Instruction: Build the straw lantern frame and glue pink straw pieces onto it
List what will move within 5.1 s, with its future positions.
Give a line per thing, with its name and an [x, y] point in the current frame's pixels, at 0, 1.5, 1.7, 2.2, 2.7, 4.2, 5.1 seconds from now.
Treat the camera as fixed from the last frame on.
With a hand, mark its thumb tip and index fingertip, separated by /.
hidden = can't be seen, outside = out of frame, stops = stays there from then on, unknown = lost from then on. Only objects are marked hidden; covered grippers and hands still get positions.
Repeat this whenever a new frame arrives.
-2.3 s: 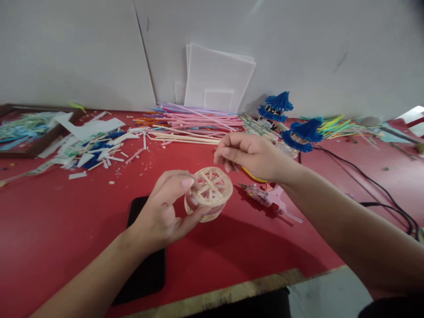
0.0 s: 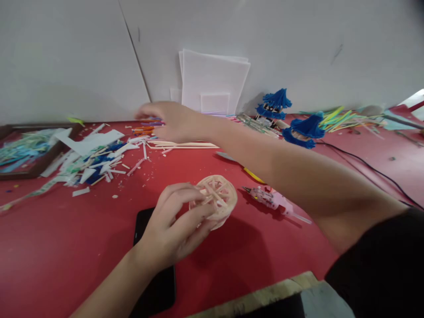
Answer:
yellow and red handled scissors: [244, 168] [244, 168] [244, 168] [246, 160] [318, 244] [312, 264] [304, 256]
left hand: [206, 215]/[213, 211] [217, 223]/[214, 210] [206, 216]/[213, 214] [211, 218]/[208, 222] [210, 219]/[210, 222] [213, 218]/[211, 225] [209, 227]/[208, 237]
right hand: [160, 131]/[134, 125] [228, 209]/[226, 208] [244, 177]/[236, 160] [258, 165]/[257, 160] [325, 285]/[318, 273] [303, 296]/[321, 293] [294, 280]/[302, 268]

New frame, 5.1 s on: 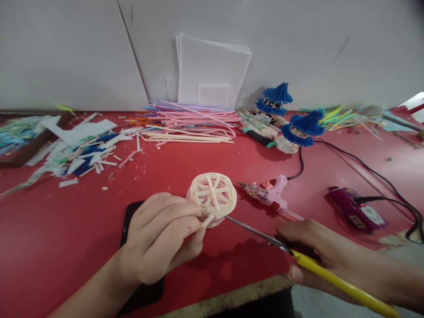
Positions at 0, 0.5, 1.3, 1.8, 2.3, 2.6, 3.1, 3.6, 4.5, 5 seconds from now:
cream and pink straw lantern frame: [211, 199] [215, 194] [212, 199] [212, 199] [212, 199] [212, 199] [210, 198] [206, 193] [215, 207] [212, 204]
yellow and red handled scissors: [294, 254] [290, 245] [257, 158] [242, 153] stops
long cream straw: hidden hidden hidden hidden hidden hidden [203, 103] [244, 179] [255, 205] [261, 203]
short cream straw offcut: [207, 221] [208, 222] [139, 159] hidden hidden hidden hidden hidden hidden hidden
left hand: [198, 223]/[196, 233] [198, 223]/[196, 233] [133, 155]/[129, 164] [118, 161]/[117, 162] [163, 177]/[149, 151] [234, 229]/[201, 163] [216, 216]/[200, 161] [218, 209]/[204, 177] [231, 256]/[222, 188] [221, 256]/[213, 179]
right hand: [283, 278]/[291, 266] [275, 264]/[286, 260] [258, 161]/[266, 160] [255, 147]/[244, 145] [186, 139]/[186, 133] [187, 137]/[187, 131] [198, 105]/[210, 125] [243, 174]/[241, 164] [239, 208]/[236, 196] [241, 195]/[233, 191]

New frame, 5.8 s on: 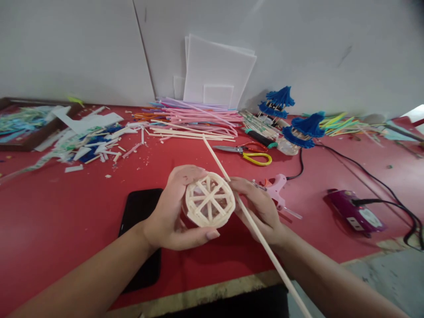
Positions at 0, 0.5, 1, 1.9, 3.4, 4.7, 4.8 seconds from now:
cream and pink straw lantern frame: [209, 201] [215, 197] [216, 189] [213, 192] [210, 199] [191, 182] [186, 179]
long cream straw: [254, 225] [252, 215] [261, 205] [252, 211] [292, 140] [239, 216] [234, 218]
left hand: [215, 238]/[208, 176] [213, 213]/[203, 169] [212, 204]/[196, 178] [168, 153]/[158, 154] [203, 212]/[201, 196] [182, 186]/[184, 184] [179, 183]/[180, 179]
right hand: [235, 204]/[223, 190] [228, 199]/[224, 183] [231, 189]/[232, 176] [228, 201]/[229, 186] [294, 138]/[290, 136] [228, 190]/[211, 188] [230, 197]/[210, 193]

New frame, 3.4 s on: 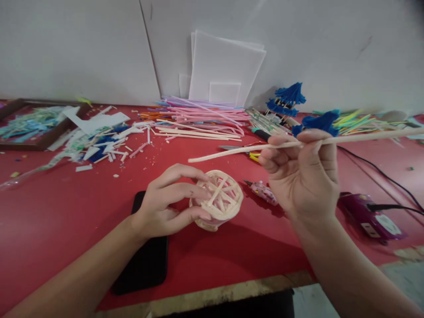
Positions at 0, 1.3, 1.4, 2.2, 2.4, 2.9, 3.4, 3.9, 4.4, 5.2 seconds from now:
cream and pink straw lantern frame: [216, 200] [197, 182] [192, 178] [211, 187] [211, 187] [211, 187] [210, 186] [212, 186] [212, 186] [212, 190]
long cream straw: [308, 143] [246, 219] [240, 220] [234, 209] stops
left hand: [211, 215]/[208, 199] [189, 187]/[191, 185] [185, 184]/[187, 181] [211, 201]/[212, 204] [214, 202]/[214, 204] [213, 198]/[214, 202] [209, 192]/[208, 199] [201, 197]/[205, 199] [210, 196]/[210, 201] [219, 183]/[219, 194]
right hand: [311, 141]/[307, 139] [235, 191]/[217, 188] [237, 198]/[216, 194] [226, 202]/[215, 196] [225, 200]/[217, 197] [225, 197]/[221, 200] [223, 199]/[217, 206] [226, 196]/[217, 200] [222, 197]/[219, 199] [224, 199]/[225, 199]

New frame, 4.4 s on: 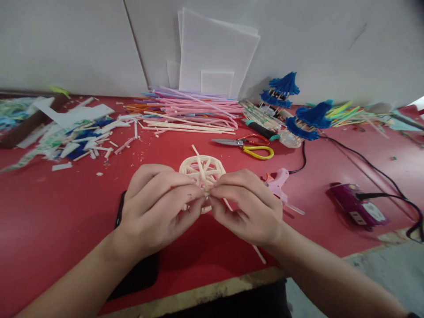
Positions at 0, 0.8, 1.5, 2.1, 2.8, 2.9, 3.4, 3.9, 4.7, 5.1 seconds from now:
cream and pink straw lantern frame: [202, 183] [202, 187] [199, 191] [204, 183] [198, 184] stops
left hand: [201, 194]/[200, 199] [208, 180]/[210, 191] [209, 169]/[204, 184] [197, 194]/[202, 190] [194, 188]/[197, 189] [194, 188]/[197, 189] [195, 189]/[196, 190] [193, 188]/[195, 190] [193, 189]/[196, 192] [190, 187]/[197, 189]
right hand: [213, 194]/[209, 197] [216, 196]/[216, 196] [216, 198]/[212, 199] [216, 194]/[215, 197] [215, 188]/[214, 197] [214, 188]/[214, 196] [217, 193]/[210, 198] [218, 192]/[210, 199] [213, 191]/[202, 192] [212, 186]/[203, 192]

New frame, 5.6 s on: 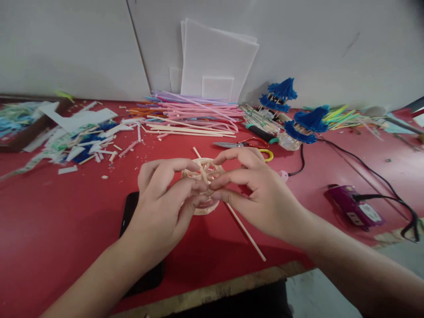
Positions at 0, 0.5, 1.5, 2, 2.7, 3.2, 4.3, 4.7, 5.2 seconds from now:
cream and pink straw lantern frame: [203, 185] [202, 186] [188, 169] [183, 163] [198, 176] [201, 179] [196, 174] [194, 175] [196, 173]
left hand: [195, 191]/[202, 191] [203, 206]/[194, 159] [198, 213]/[189, 175] [196, 199]/[181, 159] [202, 207]/[195, 167] [204, 213]/[199, 168] [201, 202]/[188, 163] [208, 210]/[178, 161] [217, 204]/[227, 209]
right hand: [217, 186]/[208, 189] [245, 169]/[239, 162] [228, 179]/[223, 195] [222, 183]/[219, 203] [271, 165]/[259, 181] [232, 176]/[226, 181] [234, 170]/[231, 174] [219, 196]/[220, 195] [225, 223]/[219, 226]

